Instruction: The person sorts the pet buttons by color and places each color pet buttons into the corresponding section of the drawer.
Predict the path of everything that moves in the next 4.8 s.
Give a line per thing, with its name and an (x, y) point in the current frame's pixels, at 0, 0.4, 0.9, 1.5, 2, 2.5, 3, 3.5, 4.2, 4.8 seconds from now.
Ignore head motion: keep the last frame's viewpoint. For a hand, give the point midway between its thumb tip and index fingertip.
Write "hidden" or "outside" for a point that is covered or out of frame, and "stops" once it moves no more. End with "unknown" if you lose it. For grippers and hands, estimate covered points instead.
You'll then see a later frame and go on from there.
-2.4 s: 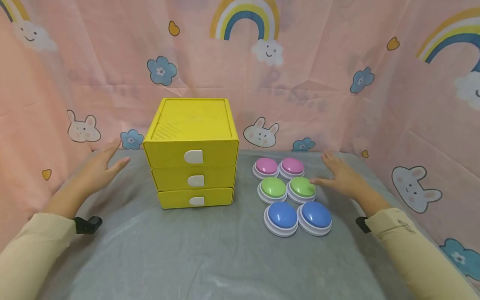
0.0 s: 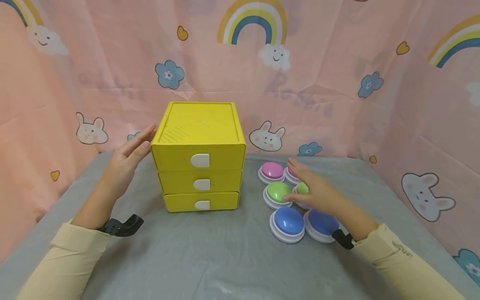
right hand: (291, 179) (285, 179) (276, 180) (261, 186) (248, 181) (230, 177) (216, 171) (212, 162) stops

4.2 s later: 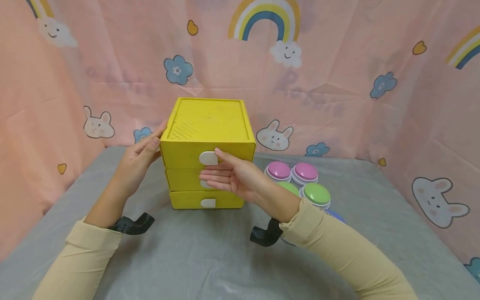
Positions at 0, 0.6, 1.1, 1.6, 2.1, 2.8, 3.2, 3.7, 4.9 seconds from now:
yellow plastic drawer with white handle: (208, 155) (208, 159) (207, 162) (206, 167) (206, 173) (205, 181) (205, 185) stops
right hand: (218, 158) (218, 162) (218, 169) (218, 178) (217, 191) (216, 210) (217, 218) (219, 223) (274, 214)

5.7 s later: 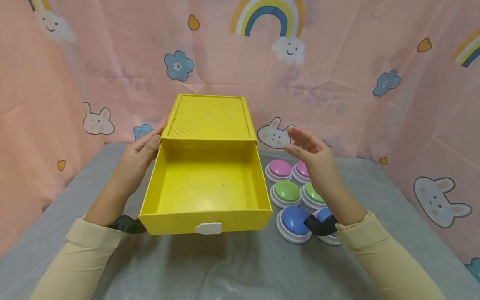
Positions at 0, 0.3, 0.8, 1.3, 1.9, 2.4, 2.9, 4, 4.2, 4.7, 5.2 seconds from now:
pink pet button with white base: (279, 170) (279, 170) (279, 170) (279, 170) (279, 170) (277, 170) (282, 156) (282, 142) (283, 137) (273, 137) (243, 148)
right hand: (293, 137) (292, 142) (287, 148) (285, 155) (282, 164) (282, 167) (287, 153) (290, 139) (291, 134) (284, 132) (257, 141)

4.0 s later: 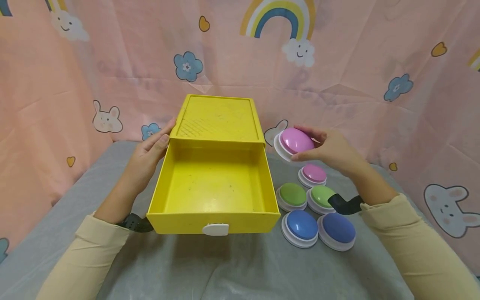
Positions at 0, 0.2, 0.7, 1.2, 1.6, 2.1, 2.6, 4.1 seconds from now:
pink pet button with white base: (294, 145) (296, 140) (288, 139) (260, 149) (238, 158) (216, 169) (202, 181) (189, 194)
right hand: (298, 141) (300, 137) (293, 135) (266, 143) (244, 153) (222, 163) (206, 175) (194, 188)

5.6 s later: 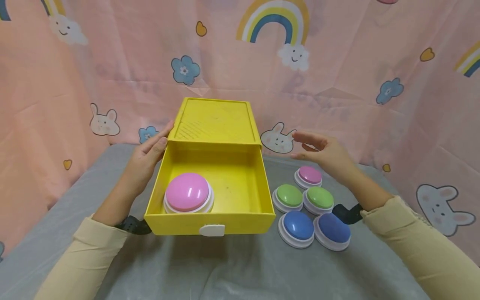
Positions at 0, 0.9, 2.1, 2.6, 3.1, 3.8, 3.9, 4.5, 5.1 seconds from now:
pink pet button with white base: (308, 177) (308, 177) (308, 177) (308, 177) (311, 176) (315, 152) (313, 152) (302, 147) (287, 146)
right hand: (298, 144) (316, 156) (320, 168) (316, 173) (315, 173) (316, 150) (314, 148) (304, 143) (294, 141)

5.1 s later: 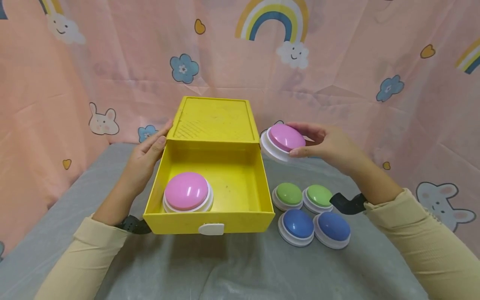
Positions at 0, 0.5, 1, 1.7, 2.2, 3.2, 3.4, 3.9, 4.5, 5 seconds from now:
pink pet button with white base: (283, 142) (271, 148) (261, 150) (244, 158) (234, 165) (230, 177) stops
right hand: (293, 139) (282, 142) (271, 144) (255, 153) (244, 161) (237, 173) (237, 174) (239, 172) (245, 234) (232, 255)

